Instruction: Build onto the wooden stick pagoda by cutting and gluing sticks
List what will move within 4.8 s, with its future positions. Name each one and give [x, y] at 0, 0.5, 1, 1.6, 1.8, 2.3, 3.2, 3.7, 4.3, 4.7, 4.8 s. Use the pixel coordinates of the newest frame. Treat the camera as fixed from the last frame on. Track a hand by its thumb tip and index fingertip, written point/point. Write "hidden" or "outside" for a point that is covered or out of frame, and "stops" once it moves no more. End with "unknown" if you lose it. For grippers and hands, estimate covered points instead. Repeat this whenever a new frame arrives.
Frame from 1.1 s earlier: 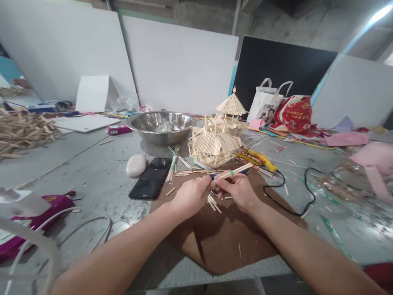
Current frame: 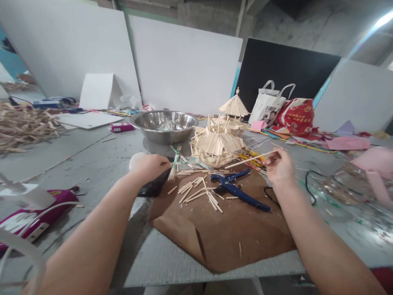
long wooden stick: [252, 159] [222, 163] [201, 177] [175, 170] [176, 170] [178, 168] [181, 167] stops
clear and green chopstick wrapper: [167, 166] [156, 173] stops
left hand: [173, 165]/[168, 169] [199, 159]/[202, 171] [200, 161]/[199, 162] [191, 151]/[192, 154] [192, 150]/[194, 148] [191, 151]/[194, 144] [194, 150]/[196, 144] [195, 148]/[197, 145] stops
right hand: [279, 150]/[276, 151] [241, 185]/[240, 179] [215, 210]/[207, 207] [215, 202]/[206, 198] stops

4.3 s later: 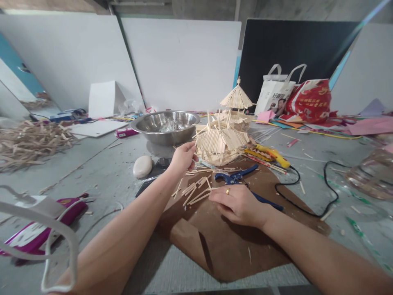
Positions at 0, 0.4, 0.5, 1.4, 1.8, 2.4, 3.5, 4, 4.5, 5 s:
blue cutter: [232, 178] [232, 178] [232, 178] [232, 178] [232, 178] [232, 178] [239, 152] [238, 157] [252, 150] [223, 174]
long wooden stick: [185, 168] [185, 168] [185, 168] [184, 167] [184, 167] [181, 168] [191, 189] [193, 191] [196, 185] [190, 185]
left hand: [196, 147]/[198, 143] [196, 147]/[199, 143] [197, 147]/[199, 143] [195, 147]/[199, 144] [196, 147]/[198, 149] [195, 148]/[196, 151] [208, 170]/[210, 158] [210, 172]/[217, 172] [213, 172]/[211, 177] [209, 173]/[208, 182]
right hand: [219, 206]/[209, 203] [219, 207]/[210, 203] [219, 207]/[210, 203] [219, 207]/[210, 204] [219, 206]/[210, 204] [250, 189]/[254, 183] [248, 174]/[251, 174] [231, 182]/[221, 172] [240, 177]/[230, 171] [234, 188]/[224, 165]

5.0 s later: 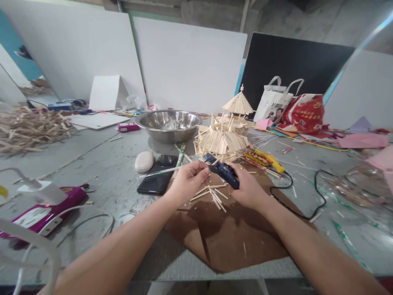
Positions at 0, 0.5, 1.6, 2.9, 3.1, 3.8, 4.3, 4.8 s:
long wooden stick: [193, 180] [193, 181] [194, 185] [194, 183] [193, 182] [191, 191] [190, 188] [197, 185]
right hand: [232, 187]/[224, 165] [228, 188]/[223, 170] [228, 186]/[224, 172] [228, 186]/[224, 176] [227, 185]/[223, 175] [229, 188]/[222, 173] [229, 189]/[219, 170] [235, 188]/[221, 165]

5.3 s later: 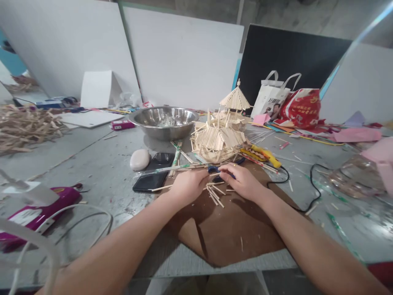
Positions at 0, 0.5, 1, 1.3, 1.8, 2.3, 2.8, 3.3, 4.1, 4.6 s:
yellow hot glue gun: [267, 155] [267, 155] [267, 155] [267, 155] [267, 155] [267, 155] [267, 155] [267, 155] [264, 152] [270, 141]
long wooden stick: [181, 183] [188, 185] [190, 185] [183, 185] [168, 193] [172, 190] stops
short wooden stick piece: hidden hidden hidden hidden [219, 170] [218, 170] [219, 170] [194, 130] [195, 133] [196, 133]
left hand: [211, 177]/[206, 183] [216, 184]/[212, 190] [215, 182]/[213, 188] [211, 183]/[211, 187] [208, 180]/[208, 178] [218, 175]/[221, 180] [220, 171]/[218, 179] [193, 137]/[189, 143] [194, 139]/[190, 146] [195, 139]/[192, 145]
right hand: [222, 174]/[218, 172] [220, 179]/[225, 189] [221, 176]/[225, 187] [217, 179]/[223, 188] [221, 172]/[217, 172] [218, 174]/[213, 167] [221, 173]/[219, 172] [256, 146]/[255, 146] [263, 157]/[265, 160] [272, 145]/[273, 151]

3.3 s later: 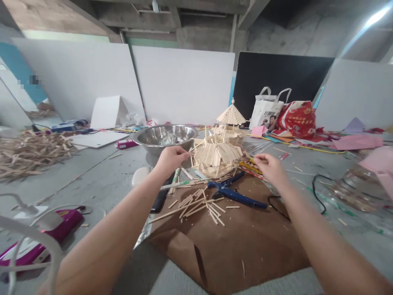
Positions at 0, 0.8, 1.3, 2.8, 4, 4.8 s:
yellow hot glue gun: [253, 165] [265, 168] [270, 158] [235, 136] [214, 155] [213, 156]
right hand: [254, 160]/[253, 160] [264, 169]/[267, 173] [271, 157]/[273, 163] [231, 147]/[230, 146] [212, 164]/[211, 157] [211, 165]/[209, 159]

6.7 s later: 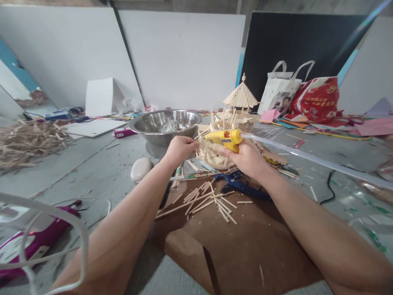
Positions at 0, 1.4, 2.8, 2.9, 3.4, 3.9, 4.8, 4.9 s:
yellow hot glue gun: [227, 138] [233, 134] [249, 123] [249, 123] [250, 122] [251, 122] stops
short wooden stick piece: [200, 139] [201, 137] [204, 132] stops
left hand: [199, 144]/[197, 150] [200, 143]/[197, 152] [203, 139]/[201, 145] [203, 139]/[201, 146] [198, 131]/[200, 144] [199, 141]/[196, 148] [199, 140]/[197, 149] [195, 135]/[195, 143]
right hand: [222, 149]/[222, 142] [228, 145]/[228, 140] [242, 134]/[244, 135] [242, 134]/[243, 134] [243, 133]/[244, 136] [243, 133]/[245, 137] [244, 133]/[246, 134] [246, 132]/[247, 134]

